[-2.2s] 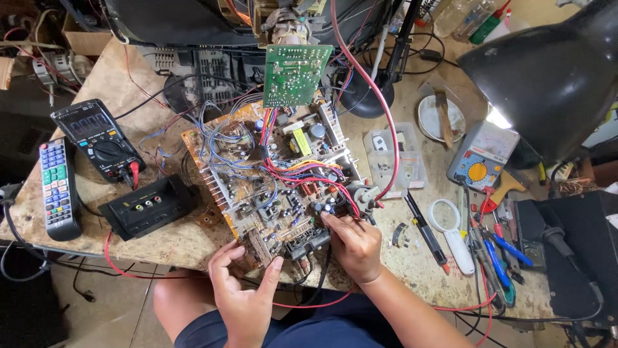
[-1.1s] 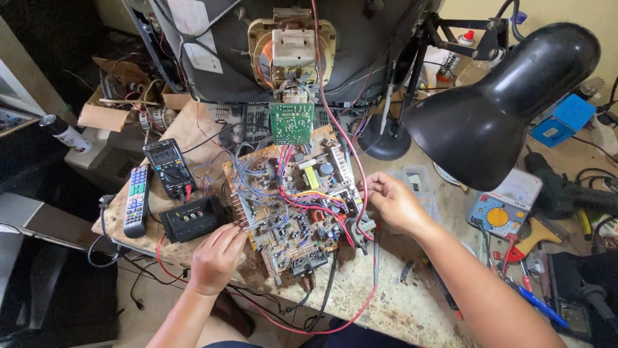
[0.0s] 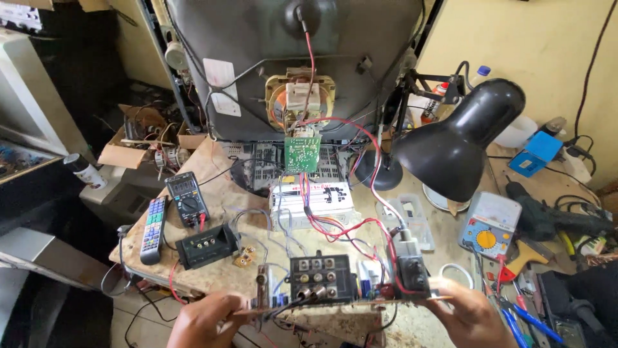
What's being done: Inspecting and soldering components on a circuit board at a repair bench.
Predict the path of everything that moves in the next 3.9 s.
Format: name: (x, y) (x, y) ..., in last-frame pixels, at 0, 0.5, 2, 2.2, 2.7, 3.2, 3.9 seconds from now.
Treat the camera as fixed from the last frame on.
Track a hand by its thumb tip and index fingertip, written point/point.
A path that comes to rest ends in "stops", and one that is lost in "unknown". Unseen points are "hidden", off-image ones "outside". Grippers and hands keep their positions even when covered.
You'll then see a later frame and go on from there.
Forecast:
large TV circuit board: (333, 290) (326, 277) (308, 234) stops
left hand: (249, 313)/(239, 317) (257, 283)/(255, 284) (243, 253)/(241, 245) (239, 253)/(237, 247) (249, 280)/(245, 271) (240, 268)/(238, 265) (244, 273)/(237, 266)
right hand: (424, 304)/(415, 283) (398, 266)/(398, 274) (391, 239)/(384, 233) (429, 301)/(423, 286) (422, 296)/(418, 287) (403, 293)/(401, 285) (396, 291)/(397, 284)

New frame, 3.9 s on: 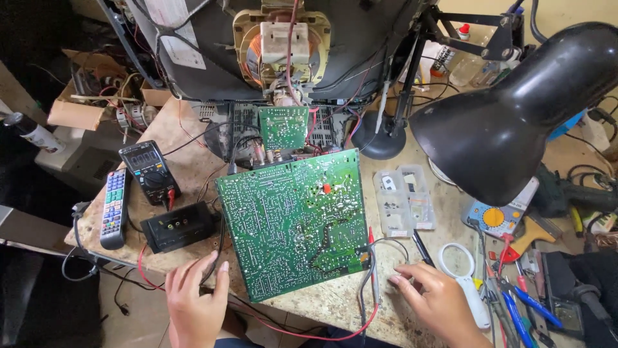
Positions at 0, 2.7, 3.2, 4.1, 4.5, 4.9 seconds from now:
grey soldering iron: (594, 304) outside outside (544, 318) (404, 240) (374, 223)
thin solder wire: hidden hidden hidden outside (291, 205) (298, 176)
right hand: (395, 281)/(395, 272) outside outside outside/(572, 328) (416, 252)/(418, 241) (374, 231)/(384, 222)

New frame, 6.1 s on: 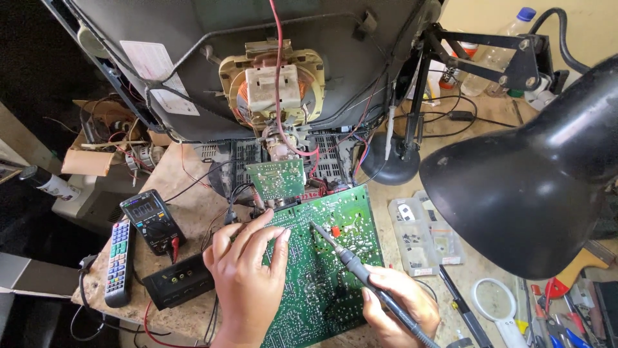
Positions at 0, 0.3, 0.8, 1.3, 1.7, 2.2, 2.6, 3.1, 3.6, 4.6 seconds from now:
grey soldering iron: (363, 274) (363, 273) (363, 274) (362, 273) (391, 279) (553, 324) (567, 318) (448, 329) (414, 278) (422, 302)
white magnifying glass: (502, 319) (502, 319) (502, 319) (502, 319) (502, 319) (504, 322) (509, 327) (366, 319) (290, 266) (304, 281)
thin solder wire: (299, 226) (299, 226) (300, 226) (300, 226) (309, 248) hidden hidden hidden hidden hidden
left hand: (284, 233)/(283, 232) (285, 233)/(282, 233) (284, 232)/(283, 231) (285, 233)/(282, 232) (296, 260)/(291, 257) outside outside outside (290, 292)/(268, 321) (291, 305)/(283, 299)
right hand: (365, 288)/(374, 275) (364, 288)/(372, 273) (363, 288)/(373, 275) (363, 285)/(371, 274) (397, 299)/(409, 286) outside/(520, 335) outside/(535, 339) outside (412, 317)/(416, 293) (440, 342)/(443, 309)

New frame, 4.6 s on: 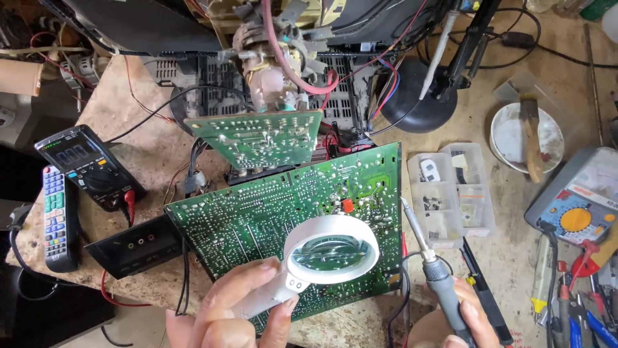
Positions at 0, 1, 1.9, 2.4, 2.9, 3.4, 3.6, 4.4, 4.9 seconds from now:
grey soldering iron: (441, 288) (566, 333) outside outside (459, 272) (406, 274) (400, 272) (394, 268) (393, 269)
white magnifying glass: (301, 271) (354, 306) (532, 280) (528, 287) stops
thin solder wire: hidden hidden hidden hidden (310, 251) (303, 210) stops
left hand: (283, 305)/(273, 300) (339, 332)/outside (496, 297)/(516, 302) (435, 347)/(422, 342) (282, 269)/(282, 254) (278, 222)/(278, 218) (275, 219)/(278, 214) (278, 215)/(279, 211) (281, 214)/(280, 208)
right hand: (459, 339)/(468, 301) outside outside outside (485, 312)/(496, 295) (427, 308)/(428, 290) (420, 305)/(422, 288) (415, 298)/(417, 282) (413, 302)/(414, 289)

